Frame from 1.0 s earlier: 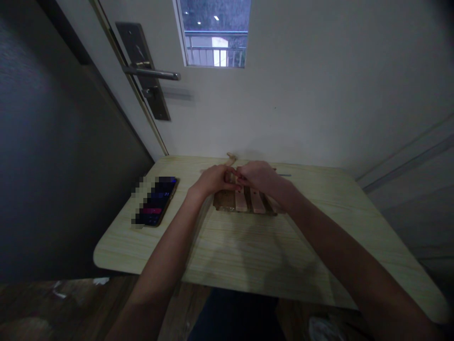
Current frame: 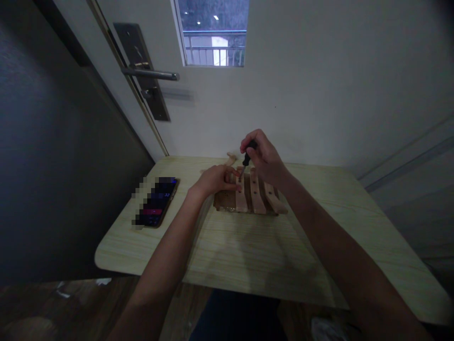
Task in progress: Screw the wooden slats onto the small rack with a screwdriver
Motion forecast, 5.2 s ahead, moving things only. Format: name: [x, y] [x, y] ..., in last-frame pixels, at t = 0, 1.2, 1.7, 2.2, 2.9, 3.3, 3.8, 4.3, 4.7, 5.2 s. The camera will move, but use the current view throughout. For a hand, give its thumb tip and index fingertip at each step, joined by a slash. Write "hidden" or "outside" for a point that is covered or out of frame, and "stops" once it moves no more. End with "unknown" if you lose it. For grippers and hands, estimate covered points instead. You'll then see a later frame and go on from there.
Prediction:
right hand: [247, 149]/[247, 148] [235, 156]/[236, 153] [243, 157]/[233, 149] [245, 155]/[241, 149] [247, 157]/[248, 149] [244, 153]/[239, 147] [239, 158]/[237, 145] stops

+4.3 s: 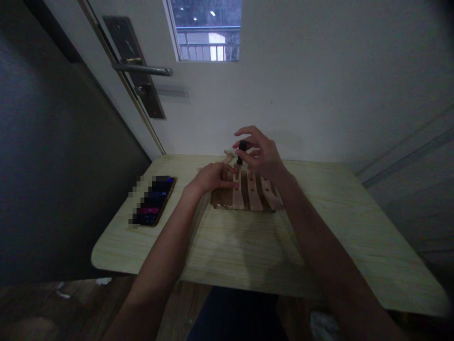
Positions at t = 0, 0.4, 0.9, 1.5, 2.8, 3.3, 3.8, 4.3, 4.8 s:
right hand: [235, 153]/[234, 142] [237, 150]/[228, 142] [236, 152]/[231, 142] [234, 152]/[229, 144] [233, 154]/[231, 150] [232, 156]/[227, 152] [236, 159]/[230, 149] [233, 158]/[227, 150] [237, 155]/[234, 148]

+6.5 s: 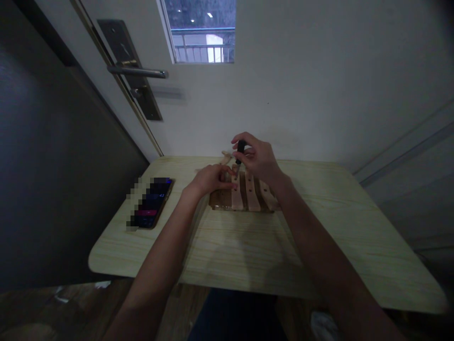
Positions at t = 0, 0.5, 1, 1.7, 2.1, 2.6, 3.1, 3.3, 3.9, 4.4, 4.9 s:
right hand: [233, 153]/[232, 147] [240, 155]/[224, 149] [231, 159]/[223, 150] [229, 157]/[226, 149] [235, 157]/[227, 147] [229, 161]/[220, 146] [227, 163]/[228, 155] [231, 160]/[224, 154] [225, 162]/[233, 160] [240, 159]/[226, 154] [227, 162]/[225, 153]

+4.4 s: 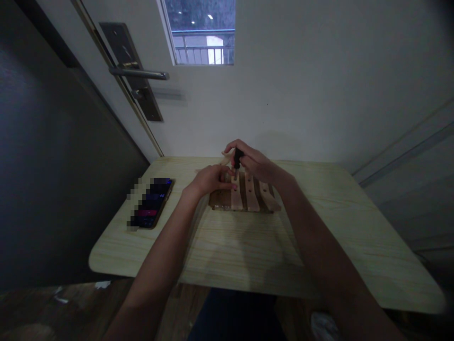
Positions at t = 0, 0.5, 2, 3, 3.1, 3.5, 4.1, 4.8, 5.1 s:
right hand: [240, 160]/[226, 155] [227, 163]/[225, 153] [229, 161]/[233, 156] [231, 156]/[221, 147] [235, 155]/[222, 144] [229, 162]/[228, 154] [225, 162]/[230, 162] [229, 165]/[237, 160] [231, 164]/[228, 159]

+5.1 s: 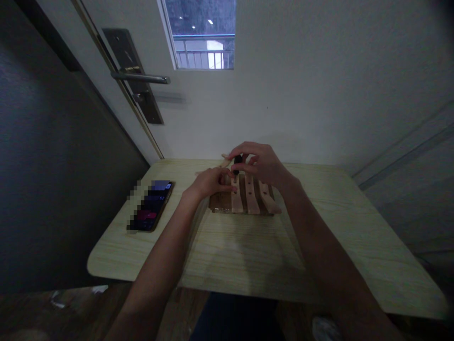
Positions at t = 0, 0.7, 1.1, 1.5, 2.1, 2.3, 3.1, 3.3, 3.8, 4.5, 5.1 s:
right hand: [231, 167]/[229, 161] [227, 165]/[236, 160] [235, 168]/[230, 162] [233, 167]/[237, 160] [236, 166]/[228, 161] [236, 166]/[229, 161] [240, 166]/[231, 161] [240, 165]/[237, 162] [239, 166]/[236, 164] [231, 170]/[226, 163] [230, 169]/[235, 162]

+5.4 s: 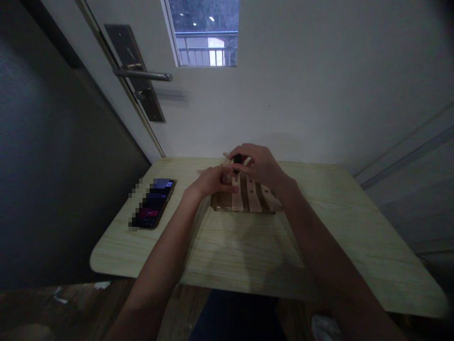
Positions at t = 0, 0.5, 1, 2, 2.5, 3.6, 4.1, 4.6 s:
right hand: [230, 165]/[229, 160] [234, 164]/[233, 160] [237, 162]/[231, 160] [235, 167]/[231, 161] [236, 165]/[232, 161] [241, 163]/[232, 164] [230, 171]/[232, 165] [235, 165]/[233, 162]

